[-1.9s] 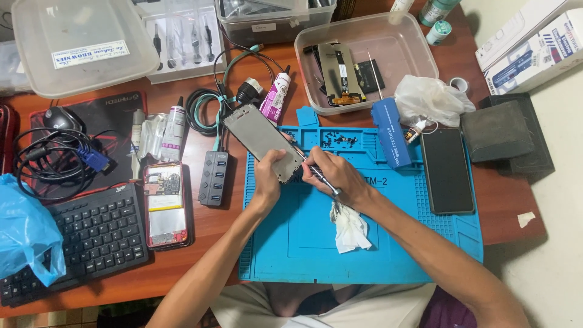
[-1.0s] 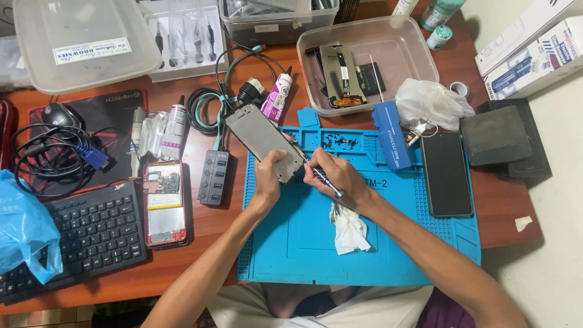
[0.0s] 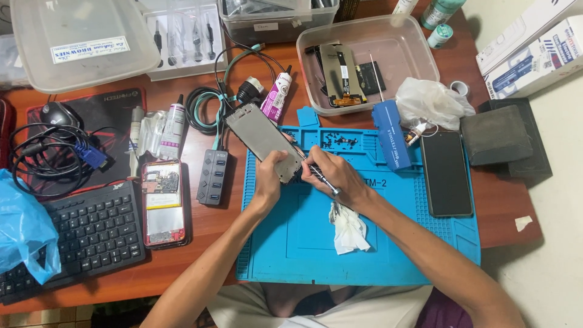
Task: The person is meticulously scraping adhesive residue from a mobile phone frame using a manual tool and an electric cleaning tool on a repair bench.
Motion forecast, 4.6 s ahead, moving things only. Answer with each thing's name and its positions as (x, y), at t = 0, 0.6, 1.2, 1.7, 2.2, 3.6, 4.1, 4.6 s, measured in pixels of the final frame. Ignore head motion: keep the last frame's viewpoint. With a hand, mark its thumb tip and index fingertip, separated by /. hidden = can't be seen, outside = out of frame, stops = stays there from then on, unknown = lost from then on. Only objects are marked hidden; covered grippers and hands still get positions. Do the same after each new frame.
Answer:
left hand: (290, 152)/(289, 138) (288, 153)/(287, 140) (286, 154)/(285, 140) (286, 154)/(285, 139) (288, 154)/(288, 138) (289, 155)/(291, 136) (290, 156)/(294, 138) (292, 149)/(290, 125)

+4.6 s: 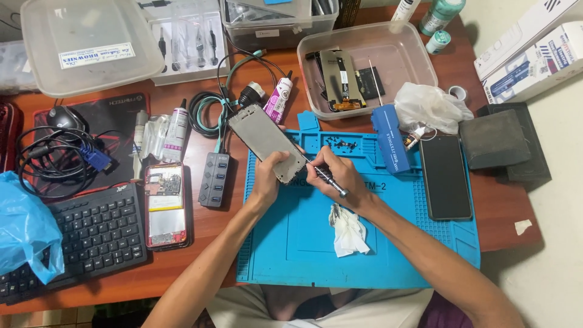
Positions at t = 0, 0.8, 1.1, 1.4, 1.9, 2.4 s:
left hand: (292, 151)/(290, 128) (288, 150)/(287, 139) (291, 154)/(290, 142) (284, 154)/(285, 143) (287, 153)/(288, 141) (293, 155)/(291, 145)

